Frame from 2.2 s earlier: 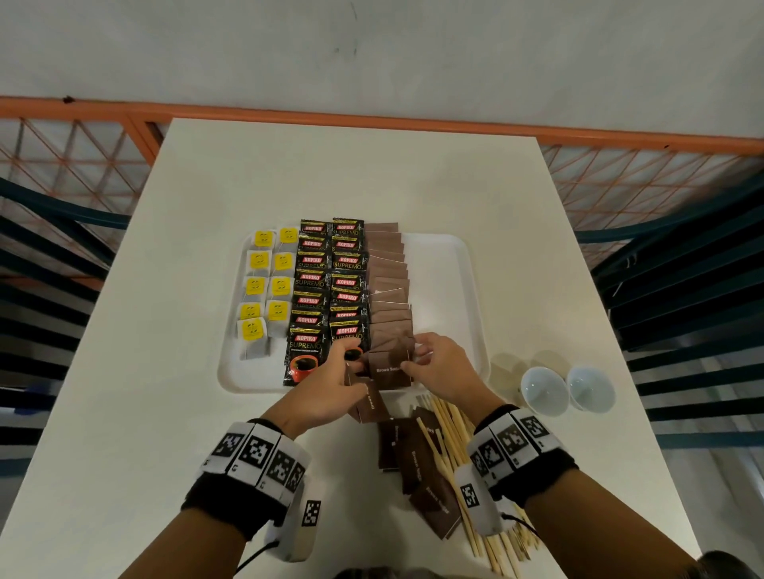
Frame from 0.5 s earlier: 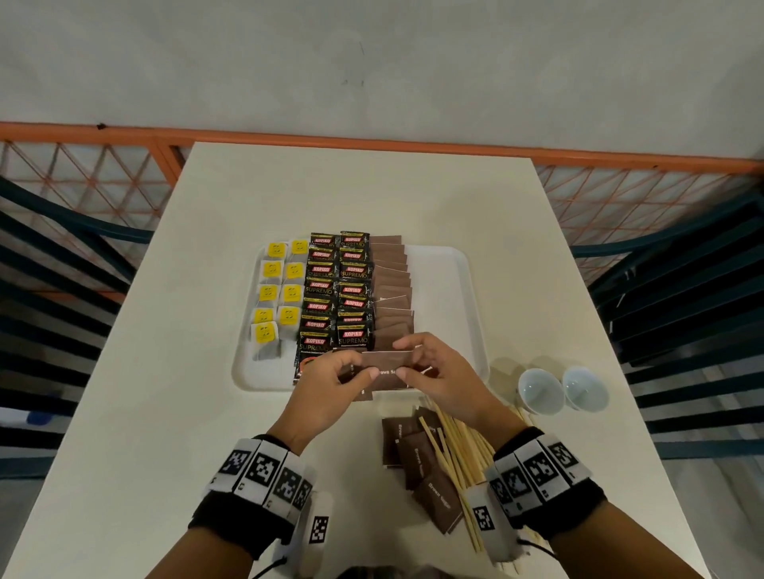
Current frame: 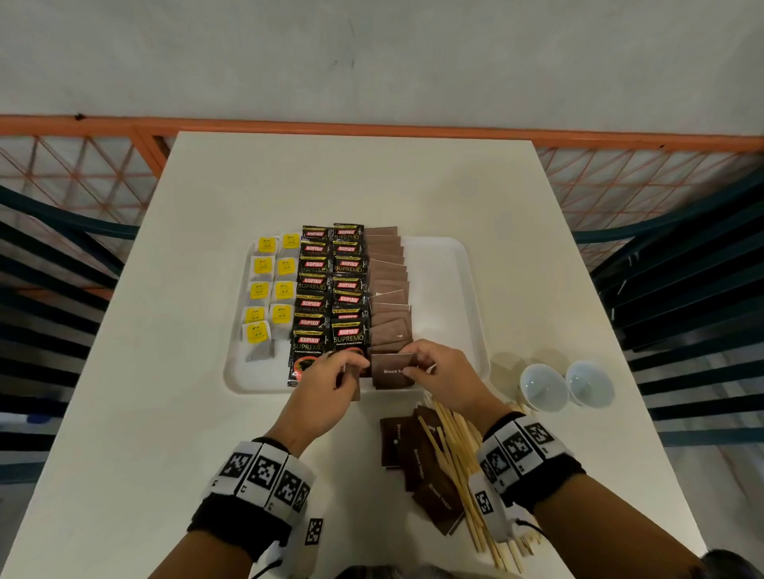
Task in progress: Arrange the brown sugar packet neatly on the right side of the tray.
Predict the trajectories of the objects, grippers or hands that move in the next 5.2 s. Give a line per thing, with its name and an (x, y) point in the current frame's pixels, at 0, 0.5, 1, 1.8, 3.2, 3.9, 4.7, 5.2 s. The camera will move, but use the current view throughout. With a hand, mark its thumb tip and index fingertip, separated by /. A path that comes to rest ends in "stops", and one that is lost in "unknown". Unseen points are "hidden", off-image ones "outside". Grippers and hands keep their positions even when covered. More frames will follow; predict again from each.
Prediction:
bundle of bamboo skewers: (468, 472) (468, 472) (468, 472) (468, 472) (468, 472) (490, 477) (483, 475) (483, 475)
brown sugar packet: (353, 380) (372, 355) (392, 343) (392, 351) stops
brown sugar packet: (439, 501) (439, 501) (439, 501) (439, 501) (481, 488) (458, 469) (430, 447) (420, 380)
brown sugar packet: (395, 441) (395, 441) (395, 441) (402, 445) (366, 441) (383, 471) (370, 445) (359, 458)
left hand: (351, 368)/(369, 359) (366, 356)/(363, 346) (357, 375)/(361, 368) (415, 467)/(400, 417) (366, 455)/(373, 430) (376, 485)/(415, 435) (358, 461)/(378, 430) (359, 459)/(362, 443)
right hand: (405, 368)/(399, 355) (389, 352)/(386, 344) (400, 335)/(399, 325) (428, 431)/(431, 425) (485, 482)/(468, 452) (444, 479)/(405, 449) (437, 430)/(413, 395) (434, 378)/(418, 361)

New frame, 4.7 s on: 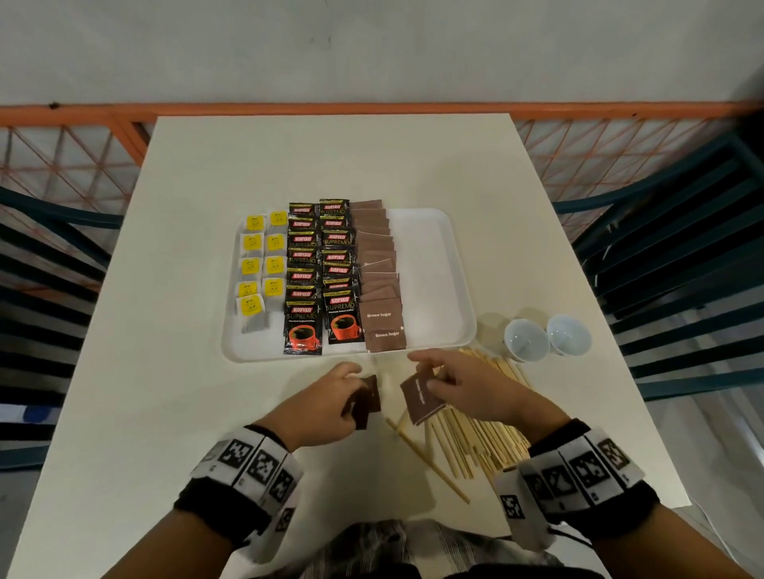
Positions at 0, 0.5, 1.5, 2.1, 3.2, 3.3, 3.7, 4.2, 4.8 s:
brown sugar packet: (421, 395) (409, 332) (378, 280) (380, 295) stops
brown sugar packet: hidden hidden (298, 355) (317, 333) (377, 272) stops
brown sugar packet: hidden hidden hidden hidden (318, 323) (320, 322) (337, 305) (369, 250) (374, 255)
brown sugar packet: (365, 400) (356, 413) (303, 368) (321, 349) hidden hidden hidden (316, 306) (341, 283)
left hand: (355, 416)/(373, 388) (356, 414)/(358, 401) (300, 357)/(307, 341) (319, 332)/(321, 320) (314, 310)/(321, 300) (316, 310)/(322, 299) (334, 296)/(338, 280) (315, 300)/(322, 277) (326, 279)/(328, 264)
right hand: (427, 380)/(403, 351) (422, 331)/(406, 315) (380, 270)/(376, 264) (380, 264)/(383, 263) (382, 265)/(384, 257) (382, 265)/(386, 254) (359, 272)/(354, 283) (378, 254)/(378, 250) (354, 253)/(353, 259)

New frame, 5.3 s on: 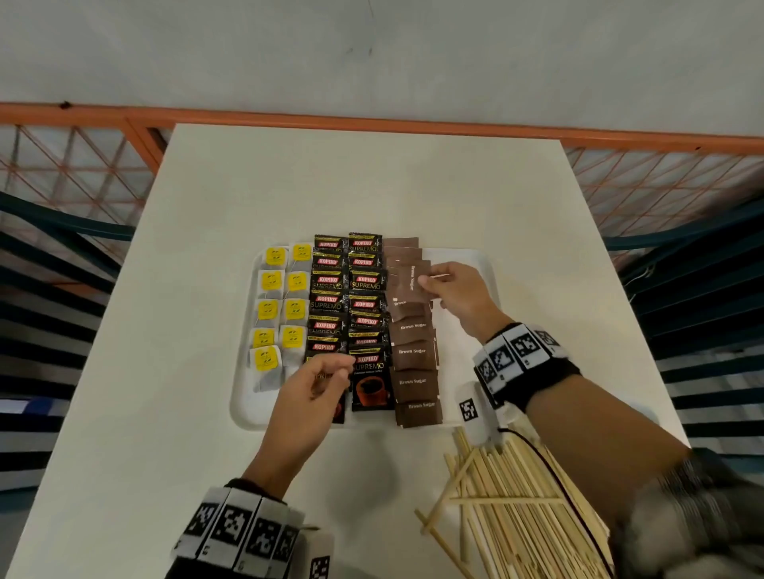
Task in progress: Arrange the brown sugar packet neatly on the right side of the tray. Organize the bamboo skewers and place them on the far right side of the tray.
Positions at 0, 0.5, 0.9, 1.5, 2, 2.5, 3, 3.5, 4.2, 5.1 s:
bundle of bamboo skewers: (519, 511) (519, 511) (519, 511) (519, 511) (511, 508) (480, 509) (460, 493) (455, 496) (461, 472) (492, 511)
left hand: (343, 366)/(356, 357) (334, 385)/(348, 376) (335, 388)/(348, 380) (425, 473)/(434, 456) (438, 542)/(450, 511) (455, 520)/(456, 514) (449, 519)/(460, 514) (453, 534)/(459, 517) (517, 528)/(489, 468) (538, 522)/(538, 468)
right hand: (419, 278)/(424, 273) (414, 252)/(404, 250) (399, 260)/(397, 261) (520, 366)/(510, 361) (528, 515)/(596, 486) (461, 549)/(509, 479) (462, 512)/(471, 487) (459, 501)/(464, 483) (445, 493)/(450, 482) (454, 485)/(444, 468)

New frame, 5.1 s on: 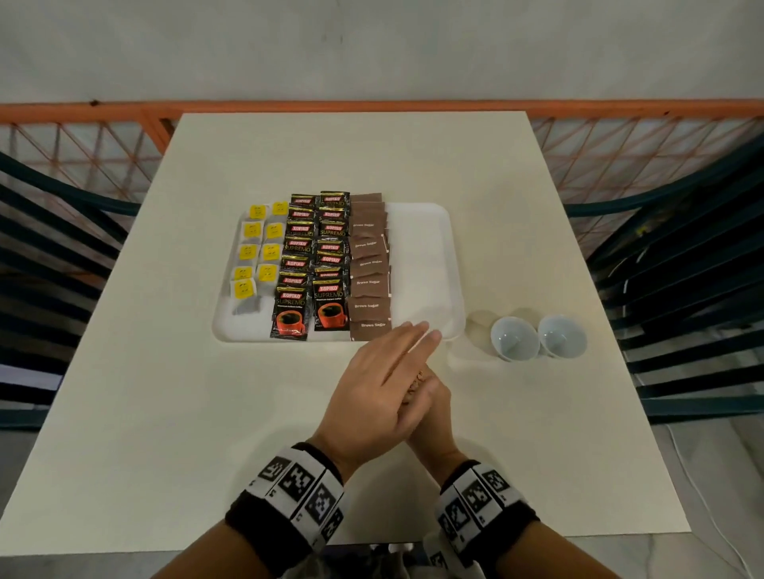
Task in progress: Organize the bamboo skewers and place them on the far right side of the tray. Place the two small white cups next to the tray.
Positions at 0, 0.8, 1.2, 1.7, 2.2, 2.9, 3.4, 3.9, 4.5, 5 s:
white plastic tray: (339, 271) (339, 271) (339, 271) (339, 271) (339, 271) (339, 276) (301, 230) (296, 204) stops
bundle of bamboo skewers: (414, 388) (351, 357) (337, 321) (418, 257) (422, 258) (370, 196) stops
left hand: (431, 370)/(436, 332) (374, 328)/(344, 301) (339, 275)/(328, 268) (242, 313)/(248, 306) (221, 328)/(230, 322) (213, 323)/(215, 319) (179, 271)/(178, 267) (184, 244)/(182, 242) (354, 292)/(363, 282) (518, 359)/(513, 307)
right hand: (387, 372)/(386, 369) (319, 374)/(323, 333) (306, 348)/(308, 338) (403, 268)/(412, 271) (396, 264)/(443, 260) (463, 298)/(464, 295) (410, 251)/(414, 250) (401, 225)/(404, 223) (460, 256)/(456, 245) (542, 350)/(548, 299)

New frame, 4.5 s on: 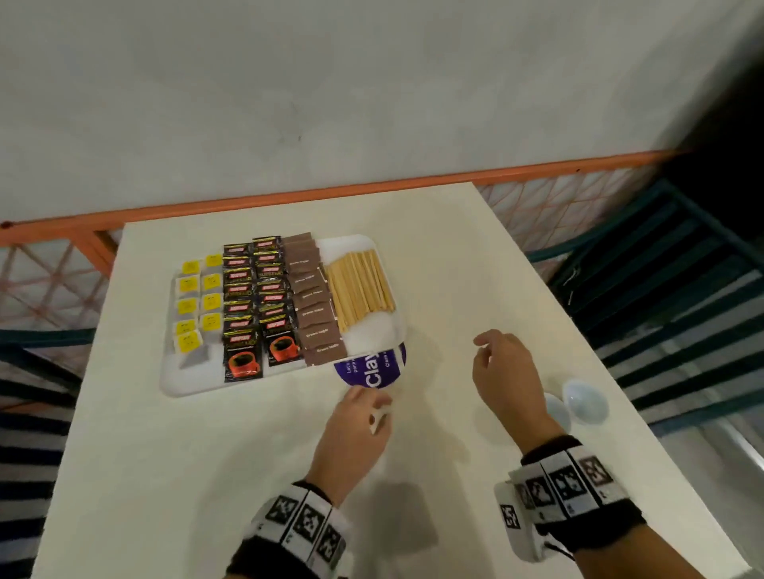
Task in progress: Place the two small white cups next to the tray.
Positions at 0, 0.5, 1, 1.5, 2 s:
small white cup: (556, 413) (549, 419) (512, 391) (435, 306) (429, 292)
small white cup: (585, 401) (573, 403) (551, 356) (430, 254) (406, 251)
left hand: (390, 410)/(395, 395) (566, 444)/(543, 388) (543, 404)/(510, 359) (457, 312)/(427, 275) (451, 295)/(419, 260)
right hand: (487, 350)/(477, 337) (577, 423)/(564, 369) (548, 376)/(539, 330) (430, 273)/(424, 235) (407, 271)/(398, 233)

